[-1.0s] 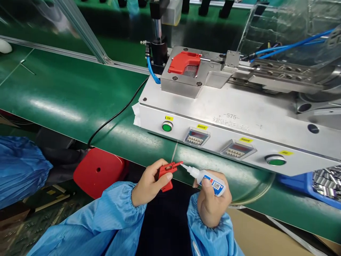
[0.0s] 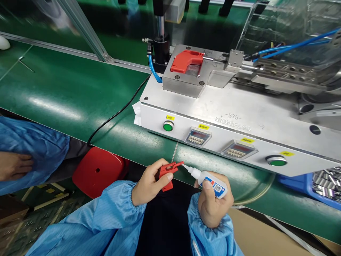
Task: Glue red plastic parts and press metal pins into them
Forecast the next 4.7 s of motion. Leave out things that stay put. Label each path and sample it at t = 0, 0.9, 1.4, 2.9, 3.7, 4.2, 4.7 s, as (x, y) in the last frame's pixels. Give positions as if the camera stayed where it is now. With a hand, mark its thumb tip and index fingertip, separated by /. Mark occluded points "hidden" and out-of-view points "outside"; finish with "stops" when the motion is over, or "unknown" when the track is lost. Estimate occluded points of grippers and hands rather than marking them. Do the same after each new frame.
white glue bottle with blue label: (212, 183) (203, 172) stops
red pistol-shaped plastic part: (167, 173) (156, 146) (152, 140) (181, 68) (203, 57) (211, 57) (208, 58)
red pistol-shaped plastic part: (185, 60) (185, 60) (192, 63) (242, 109) stops
small metal pin: hidden hidden hidden hidden hidden outside (222, 43)
left hand: (174, 172)/(168, 175) (153, 149)/(158, 140) (144, 141)/(151, 133) (200, 66)/(193, 60) (197, 45)/(195, 47) (197, 45)/(198, 47) (194, 45)/(198, 44)
right hand: (204, 177)/(202, 174) (218, 183)/(219, 166) (205, 58)/(199, 60) (312, 146)/(320, 152) unknown

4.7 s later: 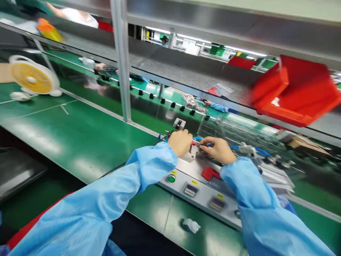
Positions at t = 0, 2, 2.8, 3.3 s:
red pistol-shaped plastic part: (192, 144) hidden hidden (181, 142)
left hand: (188, 142)/(188, 140) (169, 172)/(168, 178) (166, 176)/(172, 174) (158, 200)/(157, 205)

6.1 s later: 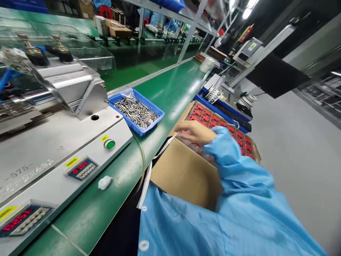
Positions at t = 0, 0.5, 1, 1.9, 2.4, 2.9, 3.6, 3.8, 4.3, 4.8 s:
white glue bottle with blue label: (106, 183) (106, 183) (106, 183) (115, 185) (110, 193) (101, 201) (92, 187) (100, 176) (90, 181) (90, 181)
red pistol-shaped plastic part: hidden (194, 138) (147, 175) (43, 254) outside outside (39, 253) (43, 246) (57, 239) (58, 237)
right hand: (173, 133)/(172, 132) (193, 141)/(190, 137) (148, 174)/(145, 172) (87, 208)/(91, 200) (86, 212)/(92, 205) (83, 214)/(90, 207) (94, 190)/(92, 184) (106, 178)/(99, 174) (131, 111)/(128, 114) (113, 97)/(121, 95)

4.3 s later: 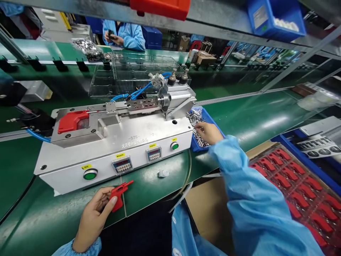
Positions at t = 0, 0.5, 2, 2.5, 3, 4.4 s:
red pistol-shaped plastic part: (72, 119) (72, 119) (45, 75) (99, 104) (134, 123) (134, 123)
red pistol-shaped plastic part: (118, 194) (119, 194) hidden (110, 177) (54, 167) (69, 114)
small metal pin: hidden (201, 118) hidden hidden (156, 127) (94, 105)
right hand: (197, 131)/(193, 132) (199, 119)/(202, 118) (18, 80)/(64, 77) unknown

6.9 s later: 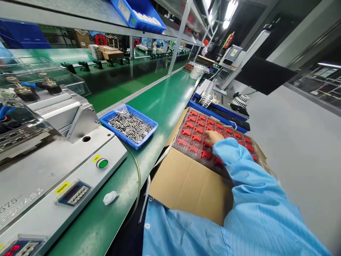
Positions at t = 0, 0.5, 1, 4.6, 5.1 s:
white glue bottle with blue label: (111, 198) (111, 198) (111, 198) hidden (87, 193)
red pistol-shaped plastic part: hidden (207, 130) outside hidden outside
right hand: (200, 136)/(199, 134) (201, 132)/(199, 128) outside unknown

